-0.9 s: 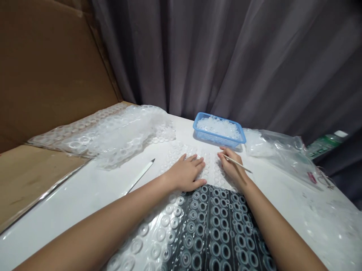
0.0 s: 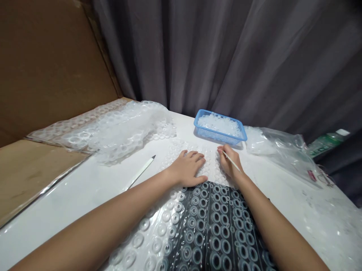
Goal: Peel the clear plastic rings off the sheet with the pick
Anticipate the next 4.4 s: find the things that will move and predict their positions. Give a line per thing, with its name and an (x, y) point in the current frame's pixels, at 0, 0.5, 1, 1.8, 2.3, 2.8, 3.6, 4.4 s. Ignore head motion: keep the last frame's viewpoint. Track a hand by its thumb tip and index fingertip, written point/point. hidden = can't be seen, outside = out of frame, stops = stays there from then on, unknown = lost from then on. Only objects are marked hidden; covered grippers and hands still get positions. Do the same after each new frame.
long thin metal pick: (231, 160) (230, 155) (229, 157) (230, 150) (228, 149) (230, 150) (227, 152) (223, 149)
right hand: (219, 150)/(217, 153) (211, 154)/(213, 157) (211, 154)/(214, 158) (211, 150)/(216, 154) (217, 143)/(217, 147) (211, 148)/(214, 153) (215, 145)/(216, 149) (206, 148)/(208, 152)

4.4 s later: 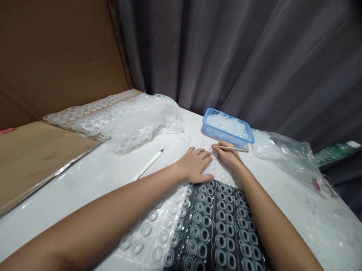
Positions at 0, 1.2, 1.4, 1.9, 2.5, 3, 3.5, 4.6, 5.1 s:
long thin metal pick: (230, 148) (232, 151) (233, 151) (235, 153) (232, 155) (233, 156) (233, 156) (235, 160) (233, 164)
right hand: (213, 146)/(214, 150) (214, 149)/(218, 154) (215, 149)/(218, 154) (223, 144)/(221, 147) (214, 154)/(214, 156) (214, 154)/(214, 157) (214, 154)/(215, 157) (214, 159)/(216, 162) (213, 161)/(213, 164)

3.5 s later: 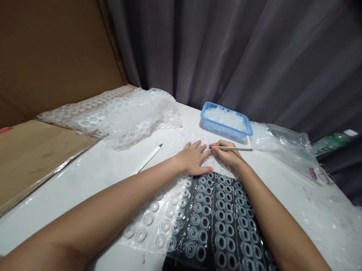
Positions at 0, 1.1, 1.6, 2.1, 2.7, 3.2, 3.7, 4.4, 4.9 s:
long thin metal pick: (231, 148) (232, 152) (231, 156) (236, 158) (232, 159) (244, 156) (235, 164) (237, 167) (233, 172)
left hand: (214, 170)/(212, 151) (207, 157)/(201, 160) (207, 158)/(200, 162) (205, 155)/(201, 161) (203, 155)/(201, 162) (202, 157)/(204, 158) (201, 162)/(203, 156) (200, 163)/(202, 154) (200, 170)/(203, 155)
right hand: (212, 147)/(213, 150) (212, 151)/(214, 155) (211, 154)/(211, 157) (217, 150)/(218, 153) (212, 158)/(213, 162) (221, 150)/(224, 154) (212, 163)/(212, 166) (223, 154)/(222, 159) (210, 170)/(211, 173)

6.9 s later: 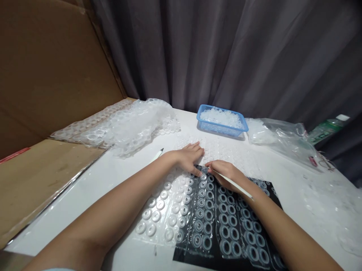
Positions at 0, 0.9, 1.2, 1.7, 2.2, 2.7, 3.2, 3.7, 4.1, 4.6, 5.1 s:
long thin metal pick: (231, 181) (236, 180) (236, 180) (244, 184) (235, 188) (251, 193) (242, 201) (237, 217) (246, 206) (242, 216) (252, 214)
left hand: (202, 178)/(206, 152) (200, 182)/(207, 152) (201, 182)/(208, 154) (202, 184)/(206, 153) (200, 191)/(207, 152) (198, 190)/(208, 152) (196, 199)/(213, 158) (196, 201)/(215, 160) (196, 201)/(216, 161) (194, 205)/(215, 161) (194, 205)/(216, 162)
right hand: (211, 168)/(209, 172) (210, 180)/(213, 184) (210, 180)/(213, 184) (220, 168)/(221, 171) (209, 188)/(212, 191) (216, 186)/(219, 189) (210, 200)/(212, 203) (210, 196)/(209, 202) (213, 206)/(216, 209) (207, 213)/(211, 214) (215, 210)/(218, 211)

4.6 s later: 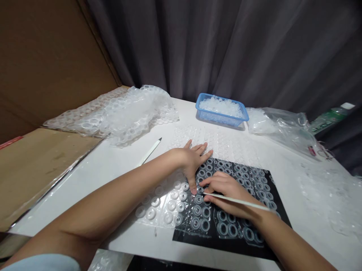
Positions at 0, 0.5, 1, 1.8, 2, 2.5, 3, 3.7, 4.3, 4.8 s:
long thin metal pick: (238, 201) (248, 199) (243, 204) (247, 213) (245, 214) (242, 223) (244, 237) (252, 221) (244, 233) (254, 234)
left hand: (191, 192)/(212, 151) (191, 192)/(213, 152) (190, 205)/(219, 163) (187, 207)/(220, 165) (189, 210)/(221, 167) (186, 212)/(220, 166) (187, 224)/(213, 167) (189, 240)/(211, 176) (192, 241)/(211, 176) (192, 230)/(208, 181)
right hand: (204, 199)/(207, 200) (211, 196)/(215, 197) (206, 210)/(209, 212) (211, 221)/(214, 219) (207, 225)/(210, 222) (207, 222)/(207, 224) (205, 225)/(207, 225) (215, 239)/(222, 231) (207, 249)/(215, 246) (209, 236)/(213, 231)

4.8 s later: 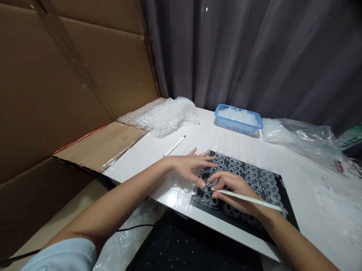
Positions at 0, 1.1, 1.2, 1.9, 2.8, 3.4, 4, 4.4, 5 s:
long thin metal pick: (248, 199) (228, 218) (237, 197) (227, 204) (233, 203) (228, 210) (228, 212) (226, 222) (224, 224)
left hand: (203, 192)/(218, 166) (187, 198)/(208, 163) (187, 198)/(208, 162) (189, 201)/(208, 163) (187, 197)/(208, 162) (189, 200)/(209, 163) (189, 200)/(209, 163) (191, 199)/(209, 162) (194, 211)/(195, 199)
right hand: (214, 195)/(218, 194) (206, 185)/(202, 187) (210, 179)/(210, 182) (198, 199)/(202, 201) (203, 191)/(206, 193) (199, 200)/(202, 203) (198, 200)/(202, 205) (199, 201)/(201, 204) (199, 201)/(199, 203)

